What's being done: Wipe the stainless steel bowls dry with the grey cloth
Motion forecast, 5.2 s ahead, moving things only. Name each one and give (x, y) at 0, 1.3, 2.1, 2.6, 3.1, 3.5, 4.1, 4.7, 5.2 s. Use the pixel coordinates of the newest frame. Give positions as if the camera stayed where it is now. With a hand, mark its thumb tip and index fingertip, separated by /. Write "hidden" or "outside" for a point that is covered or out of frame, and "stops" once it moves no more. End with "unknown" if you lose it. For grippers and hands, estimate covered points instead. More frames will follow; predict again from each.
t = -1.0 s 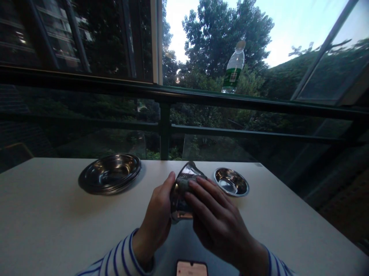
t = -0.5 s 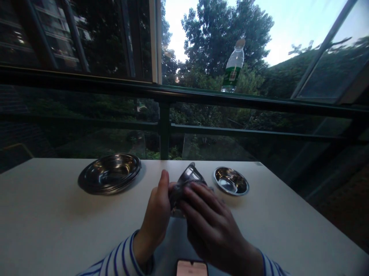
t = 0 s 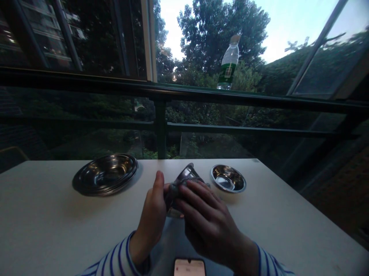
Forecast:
medium stainless steel bowl: (184, 189) (186, 190) (180, 184) (169, 182) (174, 181) (180, 182) (172, 178) (183, 182) (178, 192)
grey cloth: (174, 192) (171, 196) (207, 180) (198, 181) (182, 192) (183, 190) (197, 186) (183, 193) (195, 178)
left hand: (165, 173)/(186, 190) (165, 171)/(190, 185) (158, 168)/(170, 165) (149, 167)/(160, 160) (158, 169)/(174, 167) (172, 176)/(188, 175) (150, 166)/(163, 158) (167, 173)/(182, 171) (164, 174)/(176, 171)
right hand: (191, 217)/(178, 199) (188, 219)/(175, 204) (213, 178)/(205, 166) (200, 200)/(198, 180) (181, 225)/(166, 206) (184, 220)/(170, 199) (193, 213)/(182, 197) (182, 233)/(166, 214) (202, 191)/(194, 170)

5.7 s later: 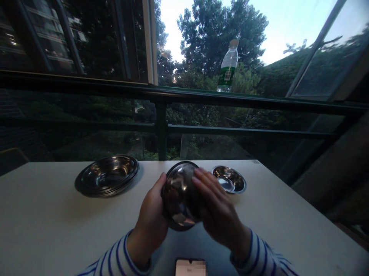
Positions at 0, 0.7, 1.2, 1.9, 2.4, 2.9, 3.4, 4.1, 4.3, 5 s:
medium stainless steel bowl: (183, 195) (184, 184) (187, 191) (175, 180) (175, 183) (187, 191) (176, 180) (184, 197) (183, 192) (181, 186)
grey cloth: (197, 189) (178, 195) (177, 194) (205, 183) (188, 197) (178, 192) (189, 190) (198, 177) (184, 192) (209, 179)
left hand: (170, 176)/(184, 174) (165, 173)/(185, 177) (169, 175)/(192, 186) (151, 166)/(164, 160) (155, 172)/(171, 164) (174, 181)/(187, 182) (155, 166)/(167, 159) (169, 176)/(179, 173) (167, 177)/(180, 178) (163, 169)/(174, 164)
right hand: (201, 203)/(190, 182) (191, 225)/(172, 207) (195, 219)/(180, 198) (211, 185)/(205, 168) (186, 222)/(175, 204) (183, 223)/(173, 200) (196, 214)/(187, 199) (204, 194)/(194, 172) (184, 226)/(170, 204) (214, 177)/(205, 163)

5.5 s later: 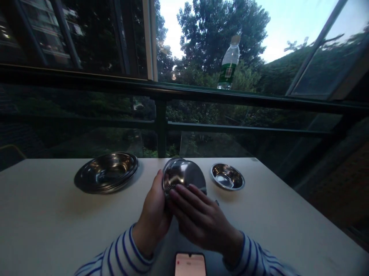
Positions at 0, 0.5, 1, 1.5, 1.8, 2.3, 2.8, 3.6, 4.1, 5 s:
medium stainless steel bowl: (184, 183) (182, 188) (180, 184) (190, 200) (187, 198) (182, 204) stops
grey cloth: (186, 192) (207, 169) (221, 200) (227, 201) (229, 201) (224, 205) (182, 190) (159, 187) (160, 191) (165, 184)
left hand: (168, 174)/(183, 172) (167, 166)/(179, 171) (177, 169)/(179, 194) (194, 193)/(190, 211) (200, 215)/(191, 218) (199, 195)/(197, 188) (165, 170)/(167, 170) (155, 162)/(155, 163) (160, 166)/(161, 167) (155, 169)/(161, 163)
right hand: (181, 220)/(168, 203) (213, 174)/(205, 164) (224, 194)/(216, 186) (232, 190)/(225, 183) (233, 188)/(225, 181) (226, 188)/(216, 183) (191, 168)/(182, 163) (169, 195)/(167, 174) (174, 189)/(167, 177) (193, 164)/(188, 163)

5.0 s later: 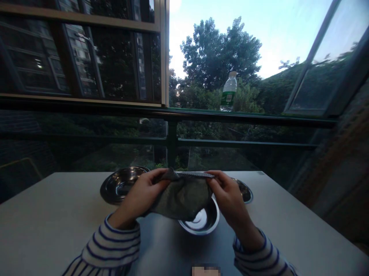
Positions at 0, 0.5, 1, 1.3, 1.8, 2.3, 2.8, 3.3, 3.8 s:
grey cloth: (182, 195) (179, 189) (174, 198) (178, 189) (188, 191) (183, 182) (186, 195) (190, 192) (191, 183)
left hand: (174, 181)/(177, 176) (161, 170)/(166, 169) (160, 170)/(163, 169) (149, 165)/(149, 157) (168, 175)/(165, 181) (181, 177)/(185, 173) (177, 183)/(180, 173) (173, 180)/(178, 180) (183, 184)/(180, 182)
right hand: (206, 178)/(200, 176) (207, 181)/(201, 167) (194, 195)/(187, 193) (208, 181)/(205, 186) (213, 172)/(218, 175) (185, 203)/(181, 181) (197, 196)/(193, 176) (208, 188)/(201, 195) (197, 184)/(199, 166)

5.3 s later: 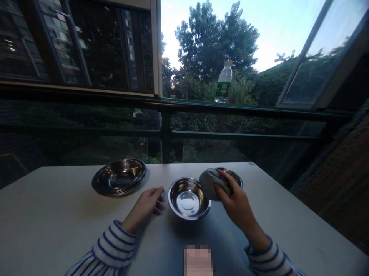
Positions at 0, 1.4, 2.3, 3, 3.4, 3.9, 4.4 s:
grey cloth: (213, 184) (178, 190) (179, 188) (175, 193) (172, 203) (179, 211) (188, 219)
left hand: (166, 186)/(167, 193) (175, 194)/(179, 189) (175, 195)/(178, 189) (169, 191)/(180, 196) (171, 191)/(180, 190) (174, 196)/(181, 191) (176, 199)/(181, 194)
right hand: (216, 184)/(217, 171) (179, 193)/(174, 191) (179, 192)/(174, 188) (176, 197)/(168, 195) (172, 203)/(168, 202) (180, 218)/(175, 215) (190, 231)/(183, 229)

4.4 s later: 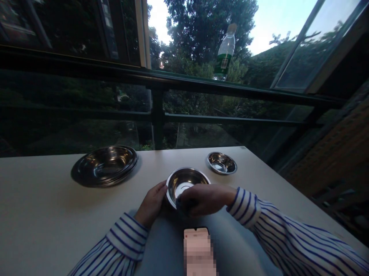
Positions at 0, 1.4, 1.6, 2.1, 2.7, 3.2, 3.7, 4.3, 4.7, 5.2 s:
medium stainless steel bowl: (189, 189) (192, 198) (192, 200) (189, 192) (189, 191) (189, 194) (186, 192) (186, 187) (185, 186) (186, 189)
grey cloth: (184, 204) (197, 187) (181, 184) (189, 207) (176, 202) (180, 178) (196, 199) (171, 190) (169, 188) (178, 176)
right hand: (187, 215)/(180, 213) (205, 194)/(205, 197) (186, 193)/(188, 195) (191, 210)/(185, 212) (186, 208)/(176, 207) (183, 188)/(183, 190) (201, 200)/(199, 202) (174, 192)/(169, 189) (171, 189)/(166, 187) (179, 180)/(174, 181)

